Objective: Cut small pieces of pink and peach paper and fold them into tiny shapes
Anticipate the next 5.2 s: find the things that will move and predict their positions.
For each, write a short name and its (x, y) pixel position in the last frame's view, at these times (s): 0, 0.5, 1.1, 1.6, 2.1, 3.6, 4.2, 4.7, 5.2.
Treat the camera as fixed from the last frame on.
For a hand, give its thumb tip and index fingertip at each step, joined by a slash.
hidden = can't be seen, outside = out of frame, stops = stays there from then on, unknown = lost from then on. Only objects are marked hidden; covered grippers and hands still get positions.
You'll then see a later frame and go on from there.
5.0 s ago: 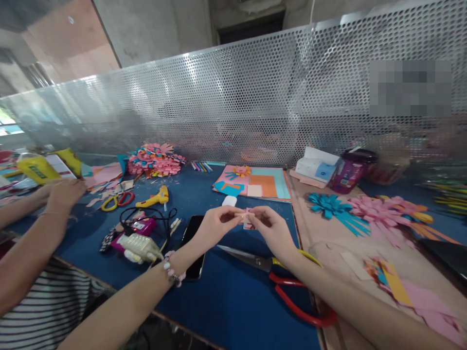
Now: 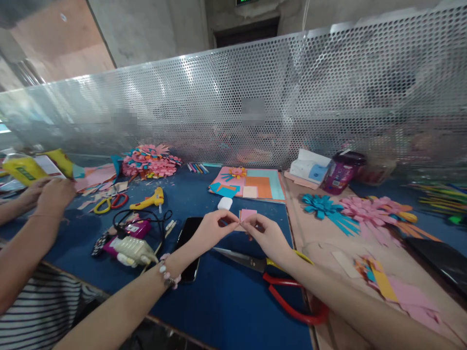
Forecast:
small peach paper square: (242, 226) (245, 224) (245, 226) (245, 226) (245, 225) (236, 223) (259, 232) (254, 245) (253, 242)
left hand: (238, 223)/(240, 223) (237, 224)/(240, 223) (238, 224)/(240, 225) (237, 224)/(240, 224) (239, 225)/(240, 225) (235, 224)/(241, 223) (254, 233)/(254, 234) (251, 239)/(255, 241) (249, 239)/(253, 238)
right hand: (244, 223)/(244, 227) (239, 228)/(236, 231) (239, 227)/(236, 234) (238, 231)/(234, 236) (236, 231)/(234, 239) (237, 225)/(238, 238) (261, 232)/(260, 242) (259, 244)/(263, 254) (265, 250)/(262, 228)

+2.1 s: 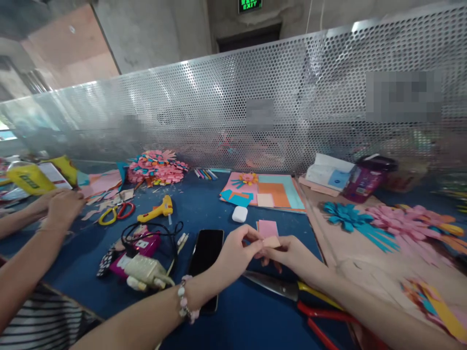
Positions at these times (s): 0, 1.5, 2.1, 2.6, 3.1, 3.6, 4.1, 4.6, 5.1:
small peach paper square: (271, 242) (260, 239) (289, 251) (284, 267) (283, 263) (285, 255) (287, 264) stops
left hand: (264, 242)/(265, 241) (259, 241)/(265, 239) (285, 253)/(284, 253) (281, 260)/(284, 261) (279, 260)/(281, 258) (286, 262)/(285, 254) (284, 267)/(283, 266) stops
right hand: (261, 250)/(257, 258) (261, 242)/(263, 257) (293, 252)/(291, 262) (291, 266)/(295, 278) (299, 275)/(291, 245) (296, 267)/(291, 266) (295, 268)/(292, 257) (294, 270)/(291, 268) (293, 270)/(291, 271)

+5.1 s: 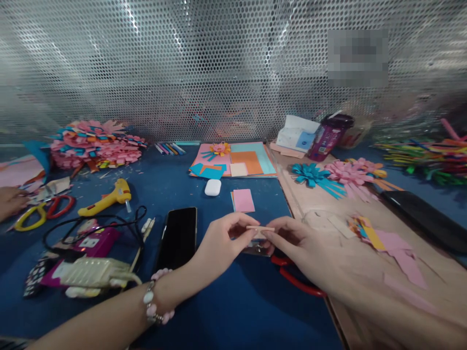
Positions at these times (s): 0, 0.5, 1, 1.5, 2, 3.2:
right hand: (268, 233)/(266, 233) (267, 230)/(266, 233) (265, 233)/(266, 235) (265, 235)/(265, 235) (261, 237)/(265, 248) (268, 230)/(267, 229)

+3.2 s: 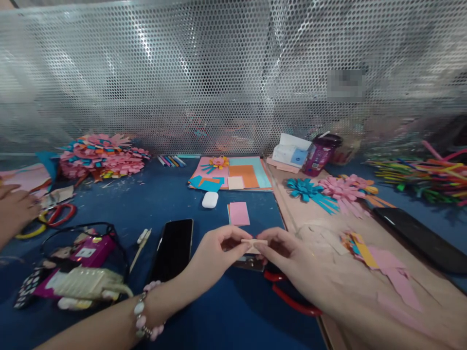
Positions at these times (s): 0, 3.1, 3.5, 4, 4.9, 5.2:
small peach paper square: (254, 245) (255, 200) (266, 212) stops
left hand: (251, 243)/(253, 241) (250, 200)/(250, 197) (262, 212)/(262, 209) (263, 212)/(262, 208) (262, 211)/(261, 205) (261, 210)/(261, 204)

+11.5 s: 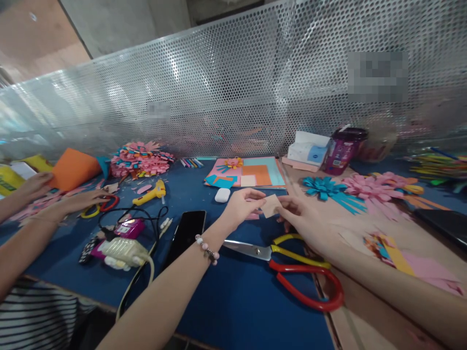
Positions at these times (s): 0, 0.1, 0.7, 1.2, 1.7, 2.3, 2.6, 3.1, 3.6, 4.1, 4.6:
left hand: (268, 201)/(266, 197) (270, 202)/(268, 200) (272, 207)/(272, 202) (266, 198)/(267, 191) (269, 199)/(270, 192) (271, 201)/(271, 187) (273, 202)/(264, 197) (272, 202)/(272, 199) stops
right hand: (278, 207)/(272, 201) (278, 207)/(273, 202) (276, 207)/(275, 209) (280, 209)/(273, 204) (282, 210)/(270, 202) (278, 206)/(273, 209) stops

